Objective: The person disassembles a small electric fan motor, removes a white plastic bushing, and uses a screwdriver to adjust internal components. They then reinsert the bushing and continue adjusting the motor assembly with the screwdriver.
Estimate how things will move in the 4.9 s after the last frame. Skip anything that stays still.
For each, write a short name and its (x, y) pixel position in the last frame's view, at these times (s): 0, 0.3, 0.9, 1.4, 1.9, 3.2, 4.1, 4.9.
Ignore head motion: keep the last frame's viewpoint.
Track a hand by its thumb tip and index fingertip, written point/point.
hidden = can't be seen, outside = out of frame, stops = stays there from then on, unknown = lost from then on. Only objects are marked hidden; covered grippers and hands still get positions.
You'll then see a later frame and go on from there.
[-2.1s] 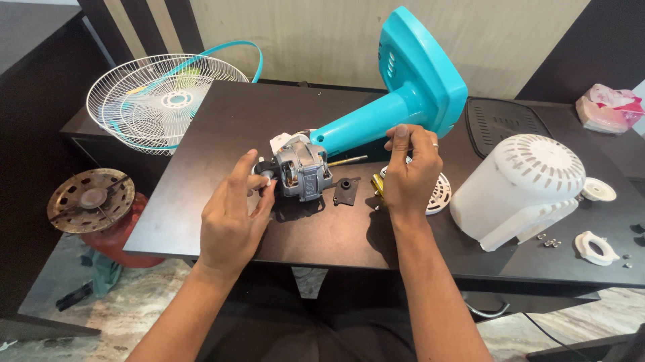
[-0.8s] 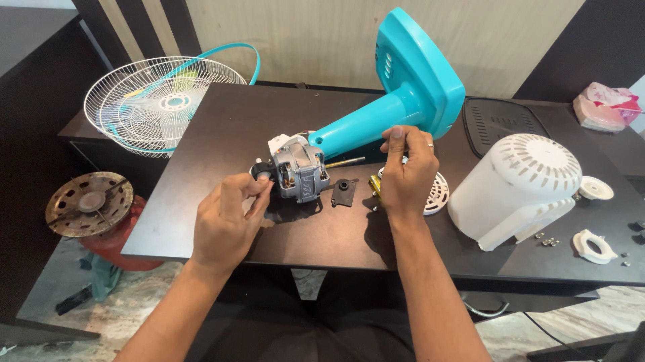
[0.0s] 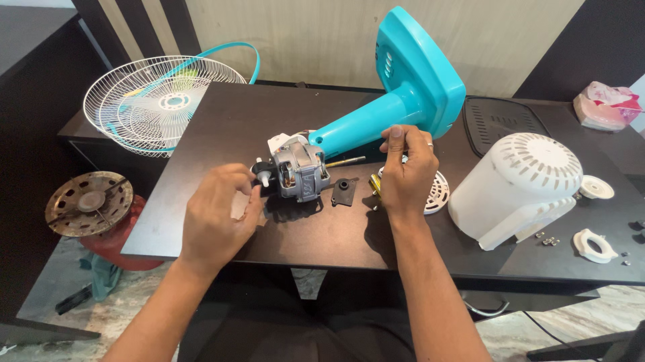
left hand: (257, 190)/(246, 187) (242, 168)/(257, 159) (259, 163)/(265, 166) (263, 159)/(266, 166) (265, 158)/(265, 168) (251, 185)/(269, 153) (246, 165)/(265, 161) (247, 176)/(253, 155)
right hand: (396, 127)/(386, 137) (393, 127)/(383, 137) (389, 128)/(380, 139) (387, 129)/(379, 138) (387, 128)/(377, 138) (358, 153)/(361, 152) (386, 125)/(376, 137) (343, 197)/(350, 179)

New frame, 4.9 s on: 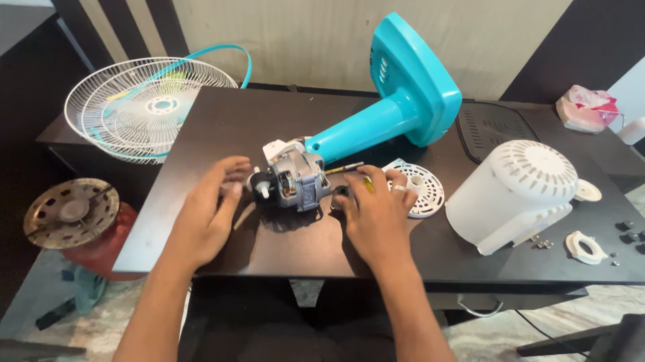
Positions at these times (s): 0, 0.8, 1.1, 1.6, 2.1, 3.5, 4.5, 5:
black plastic gearbox cover: (341, 195) (341, 195) (341, 195) (341, 195) (338, 198) (260, 198) stops
left hand: (241, 182)/(246, 160) (266, 223)/(262, 172) (261, 213)/(262, 171) (260, 212)/(259, 170) (259, 215)/(258, 170) (259, 220)/(259, 174) (259, 212)/(260, 175) (258, 210)/(261, 175)
right hand: (339, 200)/(346, 181) (332, 201)/(342, 192) (337, 194)/(348, 184) (357, 175)/(373, 146) (336, 201)/(344, 185) (278, 201)/(281, 193) (275, 208)/(273, 187) (273, 211)/(272, 188)

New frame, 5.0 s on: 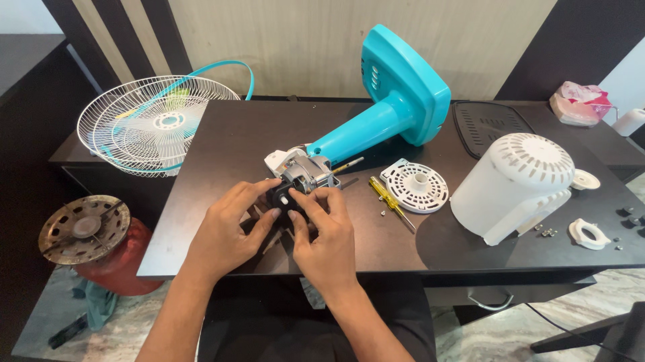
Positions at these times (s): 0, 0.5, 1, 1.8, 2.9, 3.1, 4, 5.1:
small silver screw: (383, 213) (383, 213) (383, 213) (381, 212) (291, 192) (292, 191) (285, 188) (286, 188)
right hand: (290, 215)/(288, 193) (302, 210)/(300, 192) (494, 198)/(514, 181) (382, 215)/(384, 206) (293, 194)/(297, 182) (293, 193)/(295, 182) stops

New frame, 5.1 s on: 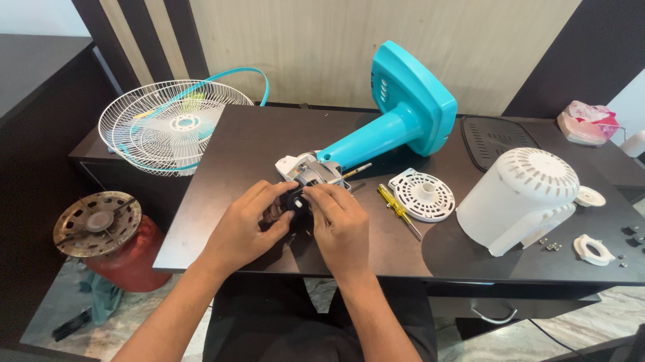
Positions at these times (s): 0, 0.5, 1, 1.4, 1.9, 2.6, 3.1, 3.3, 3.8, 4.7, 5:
yellow-handled screwdriver: (399, 210) (399, 210) (399, 210) (399, 210) (399, 210) (399, 210) (399, 210) (399, 210) (394, 206) (385, 194) (343, 192)
right hand: (308, 197)/(307, 187) (307, 198)/(306, 186) (310, 195)/(309, 184) (313, 195)/(310, 184) (310, 195)/(315, 182) (305, 189)/(315, 164) (301, 194)/(318, 171) (299, 192)/(311, 172) (387, 214)/(397, 198) (388, 214)/(396, 180) (339, 210)/(349, 168)

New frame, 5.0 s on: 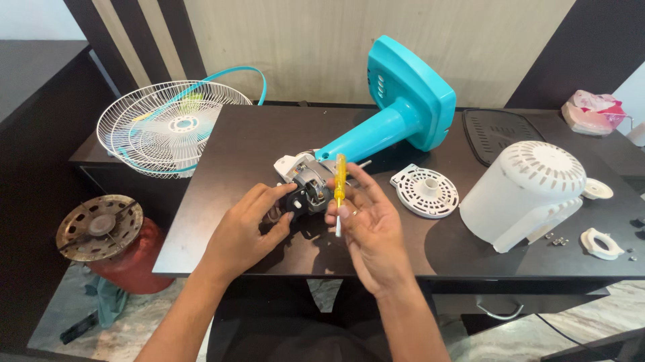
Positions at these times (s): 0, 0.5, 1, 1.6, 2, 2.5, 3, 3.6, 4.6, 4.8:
yellow-handled screwdriver: (340, 191) (351, 209) (346, 208) (343, 209) (331, 216) (329, 214) (325, 219) (315, 207) stops
right hand: (337, 210)/(346, 166) (342, 211)/(363, 193) (334, 209)/(349, 193) (338, 210)/(357, 181) (325, 221)/(335, 206) (329, 219)/(337, 194) (314, 226)/(328, 205) (319, 227)/(318, 203) (311, 217)/(336, 231) (310, 227)/(327, 198)

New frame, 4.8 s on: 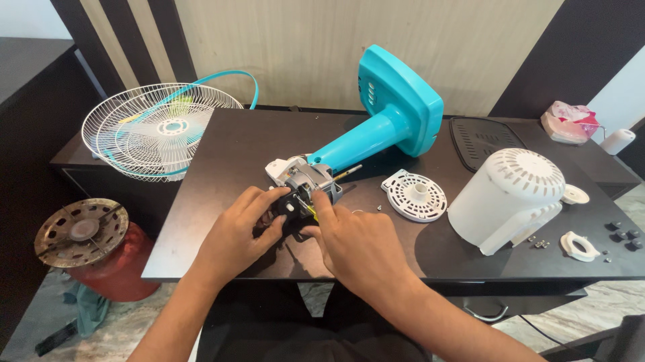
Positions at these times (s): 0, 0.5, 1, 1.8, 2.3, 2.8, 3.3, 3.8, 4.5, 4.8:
right hand: (307, 230)/(324, 202) (312, 223)/(321, 207) (315, 225)/(317, 206) (311, 221)/(318, 204) (309, 212)/(324, 225) (311, 215)/(322, 212) (308, 222)/(315, 204) (319, 221)/(318, 206) (314, 213)/(319, 217) (314, 223)/(318, 212)

